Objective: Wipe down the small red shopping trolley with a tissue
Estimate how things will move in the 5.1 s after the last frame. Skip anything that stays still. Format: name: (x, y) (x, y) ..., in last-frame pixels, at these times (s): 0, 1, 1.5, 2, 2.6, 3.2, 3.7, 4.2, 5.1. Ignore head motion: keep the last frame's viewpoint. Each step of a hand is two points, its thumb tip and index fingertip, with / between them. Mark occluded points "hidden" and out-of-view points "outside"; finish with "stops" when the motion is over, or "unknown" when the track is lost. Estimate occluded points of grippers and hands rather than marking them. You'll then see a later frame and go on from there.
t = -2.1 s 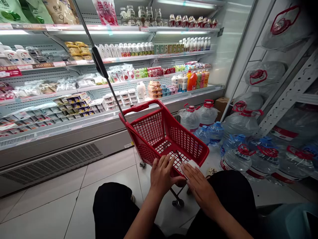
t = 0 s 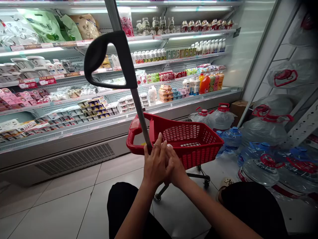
white tissue: hidden (184, 150) (174, 153) (207, 152) (207, 156) (197, 156) (214, 165) (216, 164) (200, 172)
left hand: (169, 157)/(167, 142) (164, 158)/(168, 144) (165, 161)/(169, 147) (165, 160)/(168, 146) (162, 157)/(165, 141) (181, 164)/(184, 147) (185, 161)/(181, 145) (181, 162)/(180, 152) (167, 166)/(167, 152)
right hand: (165, 160)/(160, 146) (189, 158)/(182, 145) (182, 161)/(173, 149) (211, 163)/(199, 149) (212, 163)/(203, 151) (207, 165)/(192, 151) (226, 184)/(209, 164) (234, 184)/(213, 167) (210, 183)/(194, 176)

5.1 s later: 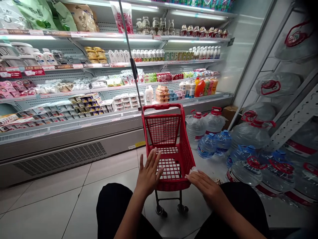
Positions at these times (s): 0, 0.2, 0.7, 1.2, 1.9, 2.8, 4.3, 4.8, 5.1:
small red shopping trolley: (166, 146) (165, 145) (164, 146) (165, 144) (166, 145) (166, 145) (168, 140) (172, 138) (176, 139)
white tissue: (193, 173) (182, 175) (181, 156) (179, 151) (193, 135) (202, 127) (180, 153) (177, 163) (190, 169)
left hand: (161, 167)/(162, 153) (165, 169)/(165, 154) (161, 174)/(158, 158) (168, 182)/(166, 166) (167, 177)/(164, 160) (175, 178)/(170, 160) (151, 163)/(151, 151) (172, 174)/(168, 159) (179, 175)/(179, 158)
right hand: (202, 184)/(188, 177) (186, 189)/(174, 183) (188, 167)/(177, 161) (185, 161)/(175, 155) (201, 144)/(189, 136) (209, 138)/(198, 127) (190, 164)/(177, 155) (185, 180)/(173, 166) (198, 185)/(185, 169)

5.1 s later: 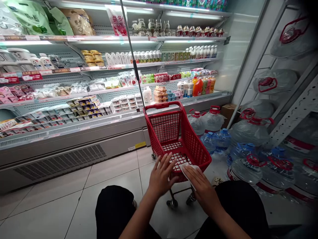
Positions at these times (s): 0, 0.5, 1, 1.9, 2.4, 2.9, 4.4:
small red shopping trolley: (174, 139) (173, 140) (173, 143) (169, 145) (169, 145) (166, 142) (167, 142)
white tissue: (189, 169) (206, 161) (209, 172) (192, 157) (202, 155) (147, 147) (188, 151)
left hand: (178, 176)/(177, 159) (180, 171)/(178, 159) (196, 186)/(194, 168) (180, 169)/(181, 154) (163, 158)/(164, 145) (170, 156)/(170, 139) (173, 162)/(171, 147)
right hand: (197, 185)/(183, 170) (213, 174)/(204, 160) (211, 188)/(205, 172) (194, 173)/(187, 157) (203, 168)/(198, 154) (152, 162)/(144, 150) (188, 163)/(182, 150)

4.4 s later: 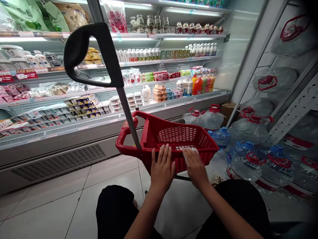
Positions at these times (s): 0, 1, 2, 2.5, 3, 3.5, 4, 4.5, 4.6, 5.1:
white tissue: (189, 151) (195, 166) (197, 167) (180, 172) (198, 164) (198, 160) (181, 170) (188, 167) (180, 170) (176, 155)
left hand: (174, 162)/(172, 147) (185, 168)/(183, 152) (173, 165)/(167, 151) (174, 168)/(167, 152) (177, 168)/(168, 152) (173, 165)/(166, 151) (169, 165)/(167, 151) (169, 169)/(168, 154) (175, 171)/(174, 157) (156, 175)/(156, 160)
right hand: (189, 162)/(183, 149) (203, 177)/(192, 163) (207, 177)/(197, 164) (190, 181)/(179, 173) (210, 173)/(196, 163) (207, 167)/(195, 160) (193, 179)/(180, 172) (200, 174)/(186, 168) (191, 178)/(179, 172) (185, 161)/(174, 156)

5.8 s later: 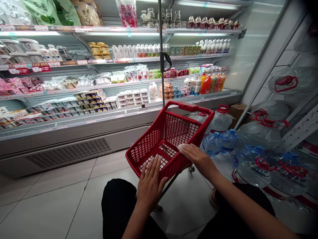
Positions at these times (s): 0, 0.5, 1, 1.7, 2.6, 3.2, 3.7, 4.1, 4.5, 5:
small red shopping trolley: (169, 142) (169, 143) (168, 145) (171, 144) (176, 143) (175, 142) (176, 139) (177, 137) stops
white tissue: (182, 147) (190, 141) (183, 148) (198, 137) (200, 137) (211, 126) (198, 132) (188, 140) (185, 144) (188, 139)
left hand: (165, 176)/(162, 159) (166, 178)/(164, 161) (179, 176)/(176, 157) (188, 163)/(185, 147) (196, 163)/(192, 147) (191, 160)/(191, 146) (179, 164)/(183, 152) (180, 162)/(183, 150) (183, 162)/(184, 149) (179, 164)/(179, 150)
right hand: (190, 155)/(179, 149) (201, 147)/(188, 140) (194, 153)/(181, 148) (210, 144)/(197, 137) (210, 146)/(198, 137) (220, 135)/(208, 125) (207, 138)/(197, 130) (198, 149)/(187, 140) (193, 152)/(184, 143) (194, 148)/(184, 139)

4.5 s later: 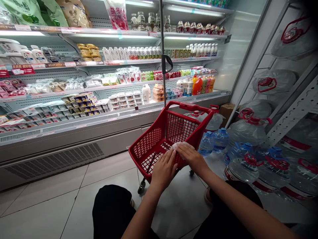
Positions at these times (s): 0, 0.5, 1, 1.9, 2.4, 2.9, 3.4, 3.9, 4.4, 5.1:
small red shopping trolley: (168, 139) (168, 138) (165, 136) (164, 135) (166, 135) (168, 135) (171, 133) stops
white tissue: (177, 145) (180, 140) (182, 137) (169, 158) (176, 149) (173, 158) (173, 153) (191, 151) (194, 152) (185, 157)
left hand: (176, 164)/(176, 151) (172, 167)/(172, 152) (165, 166)/(166, 153) (166, 168)/(165, 153) (160, 161)/(162, 149) (164, 160)/(163, 147) (171, 157)/(167, 147) (171, 158)/(172, 154) (170, 161)/(170, 155) (183, 165)/(184, 152)
right hand: (186, 153)/(176, 145) (186, 149)/(177, 140) (188, 143)/(179, 136) (171, 169)/(161, 164) (186, 157)/(174, 149) (183, 167)/(171, 159) (182, 164)/(172, 153) (200, 163)/(190, 149) (204, 164)/(192, 151) (191, 169)/(183, 156)

